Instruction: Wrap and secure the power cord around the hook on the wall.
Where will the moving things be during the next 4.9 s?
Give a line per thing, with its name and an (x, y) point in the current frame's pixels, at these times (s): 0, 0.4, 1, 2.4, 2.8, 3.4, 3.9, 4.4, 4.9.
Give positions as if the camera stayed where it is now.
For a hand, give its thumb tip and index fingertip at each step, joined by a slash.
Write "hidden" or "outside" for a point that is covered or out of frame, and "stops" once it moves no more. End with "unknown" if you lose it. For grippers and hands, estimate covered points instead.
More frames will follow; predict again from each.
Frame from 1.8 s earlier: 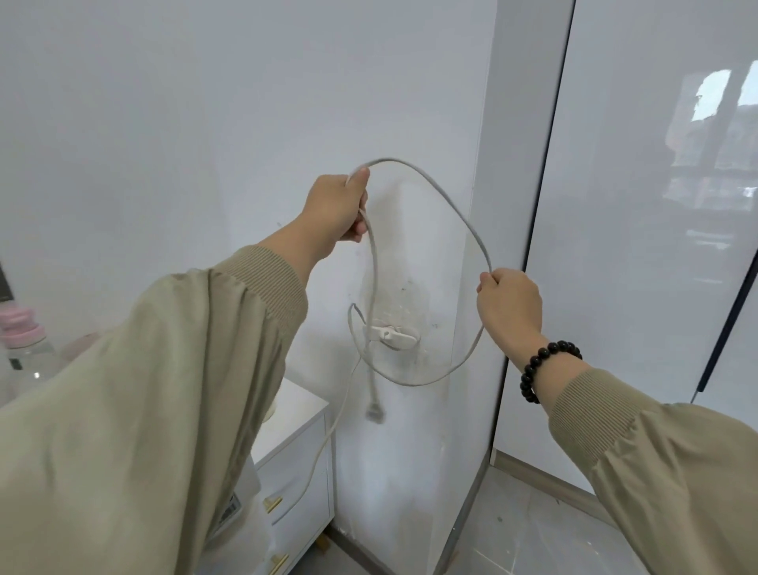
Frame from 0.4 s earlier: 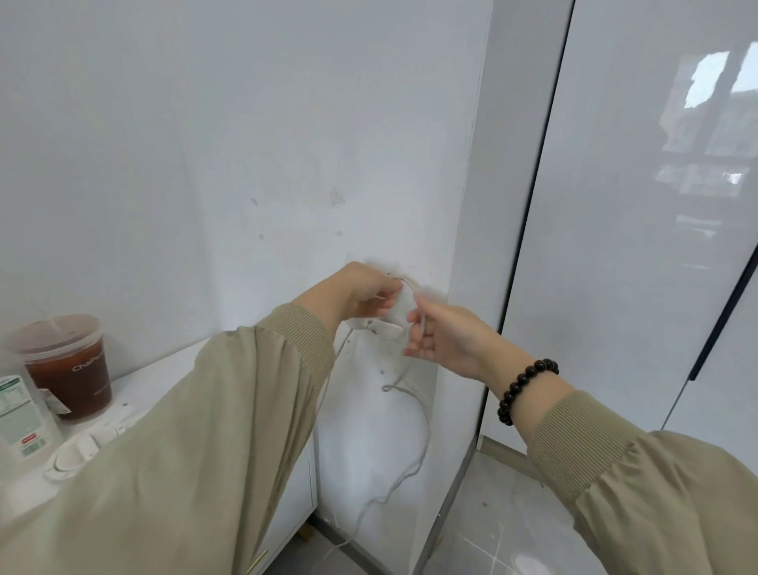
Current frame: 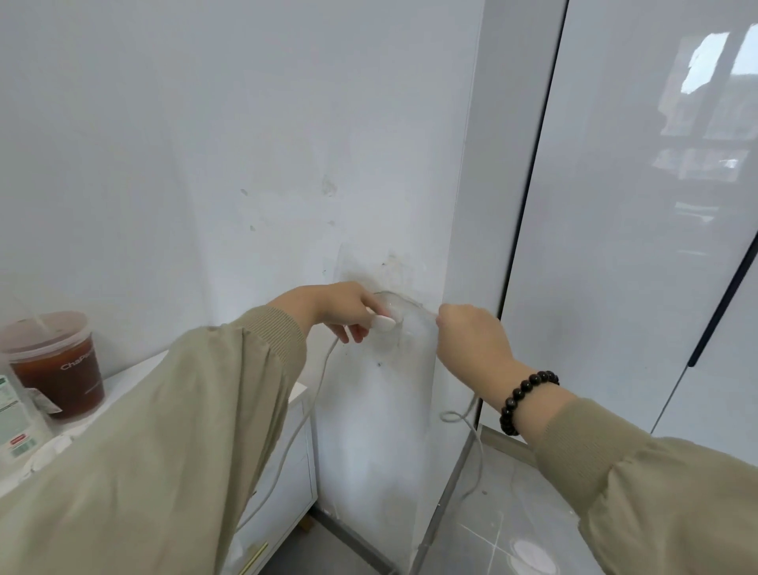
white power cord with plug: (415, 305) (398, 345) (398, 402) (343, 284) (341, 278) (370, 244) (403, 239) (420, 245) (456, 248)
left hand: (370, 324)/(390, 322) (328, 302)/(343, 306) (325, 323)/(336, 333) (333, 274)/(328, 288) (327, 266)/(319, 282) (326, 265)/(330, 268) (374, 244)/(385, 257) (393, 254)/(401, 271) (383, 274)/(390, 293)
right hand: (459, 327)/(456, 337) (409, 377)/(409, 390) (399, 342)/(398, 352) (379, 309)/(375, 310) (342, 287)/(367, 306) (402, 249)/(408, 276) (423, 274)/(426, 263) (443, 250)/(465, 268) (500, 260)/(500, 281)

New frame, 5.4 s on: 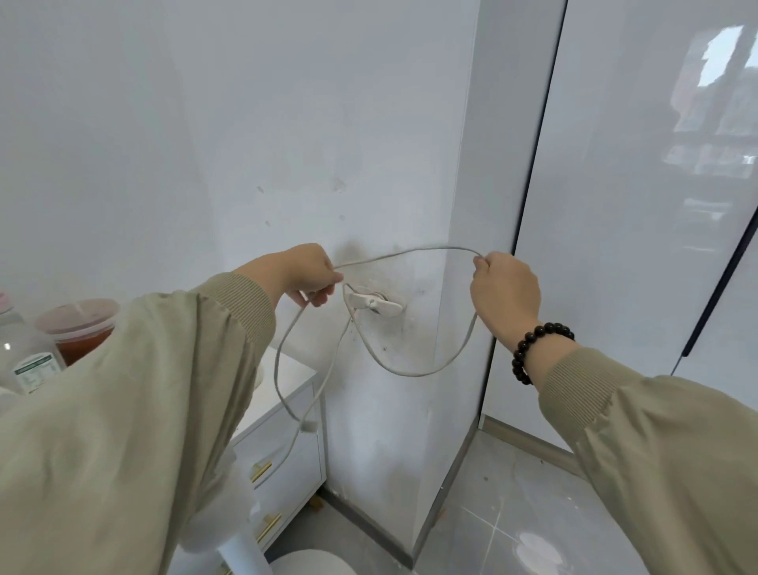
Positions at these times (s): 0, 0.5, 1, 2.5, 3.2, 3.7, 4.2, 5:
white power cord with plug: (444, 248) (440, 224) (403, 377) (390, 337) (340, 294) (354, 271) (356, 250) (364, 232)
left hand: (339, 275)/(330, 295) (359, 202)/(369, 212) (351, 272)/(340, 276) (314, 282)/(331, 282) (330, 291)/(325, 305) (346, 255)/(340, 266) (322, 255)/(328, 267) (345, 266)/(359, 280)
right hand: (487, 256)/(488, 285) (463, 261)/(471, 286) (419, 317)/(411, 328) (402, 349)/(394, 358) (370, 334)/(360, 333) (376, 296)/(378, 297) (381, 266)/(380, 283) (385, 233)/(381, 205)

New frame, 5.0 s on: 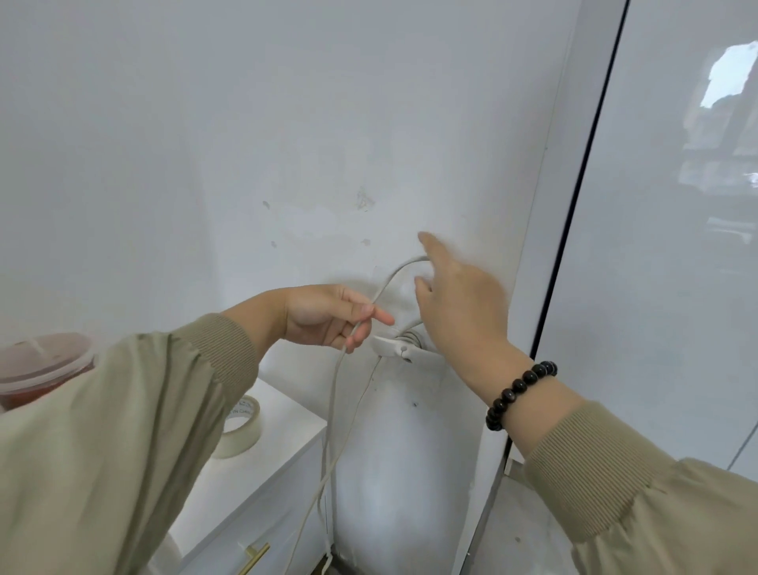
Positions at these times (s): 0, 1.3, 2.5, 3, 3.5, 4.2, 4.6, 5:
white power cord with plug: (403, 264) (427, 307) (471, 266) (451, 259) (445, 341) (399, 348) (432, 310) (445, 328)
left hand: (380, 314)/(394, 329) (409, 323)/(413, 342) (379, 290)/(405, 293) (357, 309)/(356, 320) (351, 352)/(383, 353) (379, 331)/(413, 316) (386, 341)/(402, 322) (389, 362)/(433, 354)
right hand: (429, 265)/(423, 228) (450, 321)/(456, 318) (499, 303)/(499, 336) (473, 318)/(454, 322) (492, 400)/(454, 414) (390, 382)/(392, 396) (458, 318)/(446, 342) (467, 345)/(471, 356)

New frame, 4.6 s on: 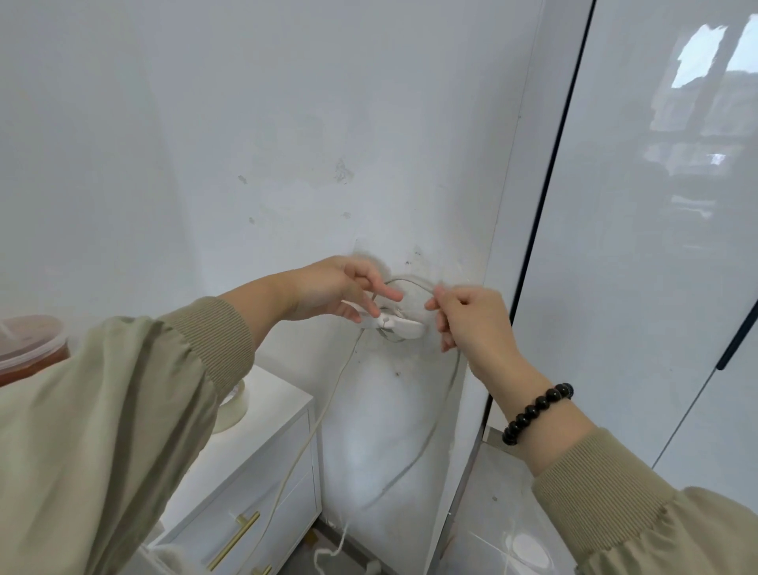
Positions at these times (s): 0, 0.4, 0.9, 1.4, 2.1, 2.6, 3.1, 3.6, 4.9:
white power cord with plug: (412, 280) (425, 298) (401, 345) (377, 358) (351, 318) (353, 299) (354, 266) (385, 246) (462, 240)
left hand: (369, 311)/(383, 292) (372, 332)/(414, 322) (328, 305)/(344, 310) (318, 340)/(341, 350) (336, 316)/(340, 325) (340, 286)/(326, 299) (326, 266)/(323, 283) (354, 284)/(357, 293) (399, 285)/(394, 294)
right hand: (438, 288)/(426, 310) (447, 314)/(450, 323) (411, 369)/(404, 368) (381, 346)/(381, 349) (436, 327)/(439, 338) (391, 317)/(394, 320) (390, 293)/(390, 310) (406, 264)/(402, 285) (435, 283)/(422, 262)

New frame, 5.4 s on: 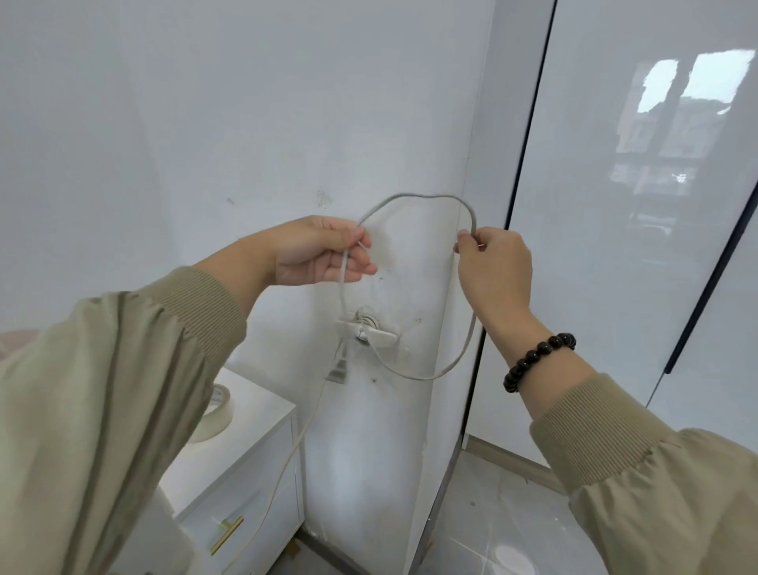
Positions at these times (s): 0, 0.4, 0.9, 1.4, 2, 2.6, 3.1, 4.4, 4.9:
white power cord with plug: (444, 196) (444, 337) (380, 324) (406, 315) (402, 338) (356, 364) (330, 320) (362, 277) (401, 245)
left hand: (360, 236)/(367, 247) (335, 311)/(354, 311) (360, 315)/(388, 306) (355, 326)/(393, 310) (357, 325)/(384, 334) (294, 359)/(318, 359) (324, 314)/(322, 326) (331, 290)/(329, 306) (370, 274)/(366, 285)
right hand: (467, 226)/(462, 255) (432, 288)/(424, 293) (413, 369)/(399, 346) (419, 321)/(427, 350) (425, 359)/(425, 364) (368, 361)/(363, 369) (386, 364)/(383, 380) (386, 274)/(390, 302) (429, 247)/(442, 282)

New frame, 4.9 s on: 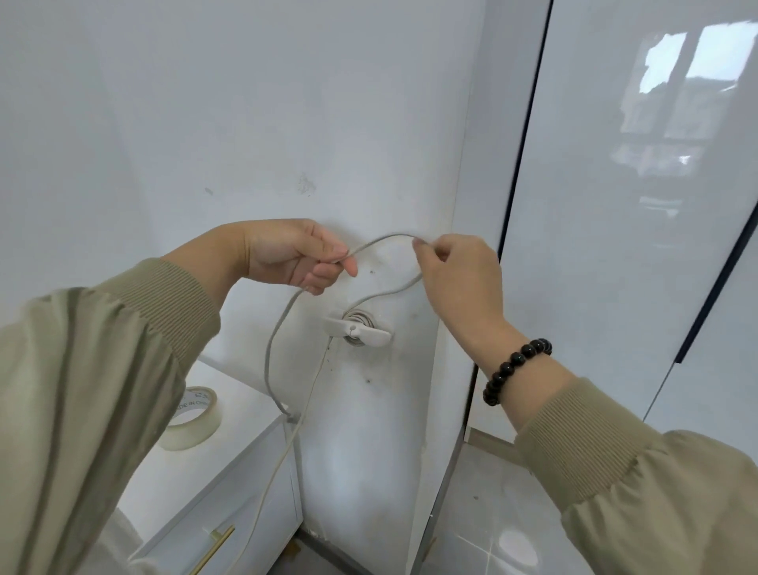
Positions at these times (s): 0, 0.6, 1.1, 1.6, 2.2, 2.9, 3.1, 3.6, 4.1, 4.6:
white power cord with plug: (391, 235) (436, 221) (417, 290) (390, 308) (372, 357) (320, 341) (323, 309) (327, 298) (343, 301) (363, 288)
left hand: (356, 268)/(352, 280) (396, 253)/(406, 270) (366, 346)/(384, 317) (333, 353)/(377, 342) (274, 345)/(291, 359) (306, 340)/(310, 353) (310, 299)/(313, 315) (317, 283)/(314, 301) (277, 315)/(277, 324) (309, 344)/(339, 349)
right hand: (423, 236)/(439, 274) (491, 244)/(476, 241) (440, 296)/(443, 306) (423, 318)/(433, 339) (376, 376)/(379, 389) (355, 369)/(346, 369) (383, 363)/(382, 384) (343, 310)/(371, 328) (361, 279)/(356, 292) (363, 259)/(355, 246)

